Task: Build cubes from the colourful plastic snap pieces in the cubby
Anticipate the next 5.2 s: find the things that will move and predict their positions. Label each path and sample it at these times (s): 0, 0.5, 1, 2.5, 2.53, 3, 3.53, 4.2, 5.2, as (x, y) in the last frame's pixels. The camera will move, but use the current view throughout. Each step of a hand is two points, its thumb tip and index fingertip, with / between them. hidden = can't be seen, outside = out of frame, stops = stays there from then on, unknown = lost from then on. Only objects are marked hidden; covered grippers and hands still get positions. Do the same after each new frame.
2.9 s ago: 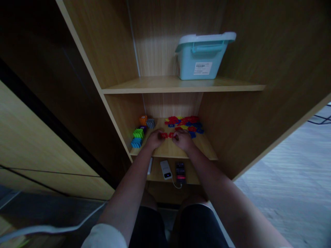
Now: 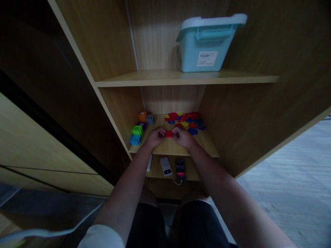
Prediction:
red snap piece: hidden (179, 126) (179, 126) (166, 130) (165, 130) (165, 133) (169, 129) hidden hidden
left hand: (164, 138)/(166, 134) (164, 138)/(166, 134) (164, 138)/(166, 134) (163, 130)/(163, 130) (162, 130)/(163, 130) (162, 132)/(163, 131) (159, 131)/(160, 128) (164, 137)/(164, 131) (165, 137)/(164, 132)
right hand: (175, 136)/(172, 133) (174, 136)/(172, 134) (178, 131)/(180, 127) (171, 135)/(168, 133) (171, 135)/(168, 133) (166, 139)/(165, 135) (172, 133)/(173, 130) (171, 136)/(172, 132) (172, 134)/(173, 131)

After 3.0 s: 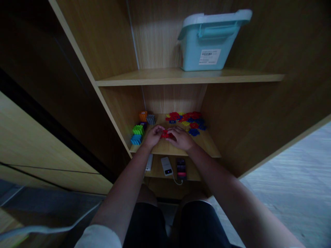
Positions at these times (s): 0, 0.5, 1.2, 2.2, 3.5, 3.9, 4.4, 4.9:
red snap piece: hidden hidden hidden hidden (180, 128) (182, 125) (181, 126) (168, 132)
right hand: (167, 139)/(166, 135) (173, 133)/(174, 129) (172, 136)/(173, 132) (173, 133)/(174, 131) (181, 131)/(181, 127) (184, 128)/(180, 124) (185, 126)/(183, 123) (171, 133)/(169, 131)

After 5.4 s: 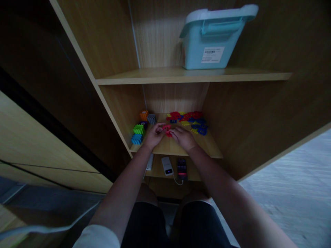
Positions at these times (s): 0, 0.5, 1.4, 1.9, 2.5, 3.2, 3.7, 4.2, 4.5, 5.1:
left hand: (167, 131)/(165, 125) (167, 130)/(162, 130) (166, 136)/(166, 131) (166, 136)/(166, 132) (166, 137)/(166, 132) (166, 136)/(166, 132) (164, 133)/(165, 131) (163, 133)/(165, 131) (164, 133)/(165, 132) (162, 132)/(164, 128)
right hand: (172, 134)/(169, 132) (169, 136)/(168, 129) (173, 134)/(173, 131) (173, 135)/(173, 131) (173, 137)/(173, 130) (176, 136)/(174, 130) (181, 131)/(177, 127) (179, 125)/(176, 121) (177, 126)/(175, 121) (181, 123)/(177, 118)

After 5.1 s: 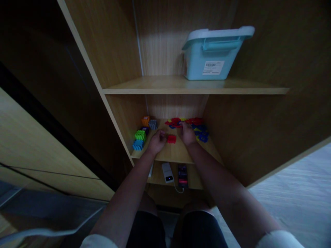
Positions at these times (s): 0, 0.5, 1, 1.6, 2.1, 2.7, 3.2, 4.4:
red snap piece: (179, 126) (173, 134) (170, 135) (171, 137) (173, 137) (170, 132) (173, 134) hidden
left hand: (164, 138)/(165, 134) (170, 138)/(169, 131) (168, 138)/(170, 133) (171, 138)/(171, 136) (172, 139)/(171, 135) (169, 135)/(168, 136) (168, 139)/(167, 133) (170, 142)/(170, 135)
right hand: (183, 129)/(179, 124) (177, 136)/(175, 136) (175, 138)/(172, 138) (174, 139)/(171, 137) (176, 138)/(173, 137) (173, 139)/(171, 136) (175, 139)/(176, 133) (174, 141)/(174, 135)

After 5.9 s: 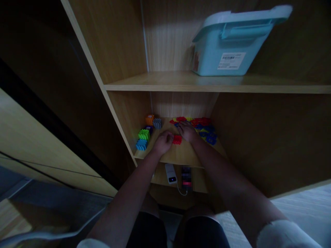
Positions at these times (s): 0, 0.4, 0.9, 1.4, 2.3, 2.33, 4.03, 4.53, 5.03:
red snap piece: hidden (189, 124) (187, 132) (177, 136) (178, 136) (178, 136) hidden hidden hidden
left hand: (173, 136)/(173, 137) (171, 136)/(172, 137) (176, 139)/(175, 133) (173, 138)/(176, 134) (168, 137)/(172, 135) (168, 137)/(172, 135) (169, 134)/(173, 131) unknown
right hand: (179, 127)/(176, 125) (188, 125)/(187, 120) (189, 134)/(186, 133) (178, 141)/(178, 137) (180, 141)/(181, 139) (180, 141)/(181, 139) (187, 132)/(187, 137) stops

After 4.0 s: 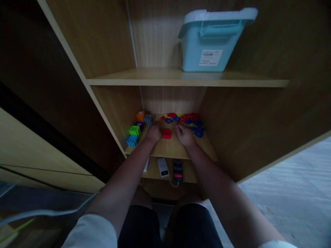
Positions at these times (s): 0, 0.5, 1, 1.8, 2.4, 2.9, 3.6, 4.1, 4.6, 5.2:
red snap piece: (163, 118) (163, 118) (163, 119) (167, 127) (163, 129) (164, 128) (167, 131) hidden hidden hidden
right hand: (176, 126)/(176, 132) (178, 125)/(175, 131) (178, 125)/(175, 131) (171, 131)/(170, 125) (167, 134)/(163, 125) (167, 134)/(166, 128) (168, 135)/(171, 131) stops

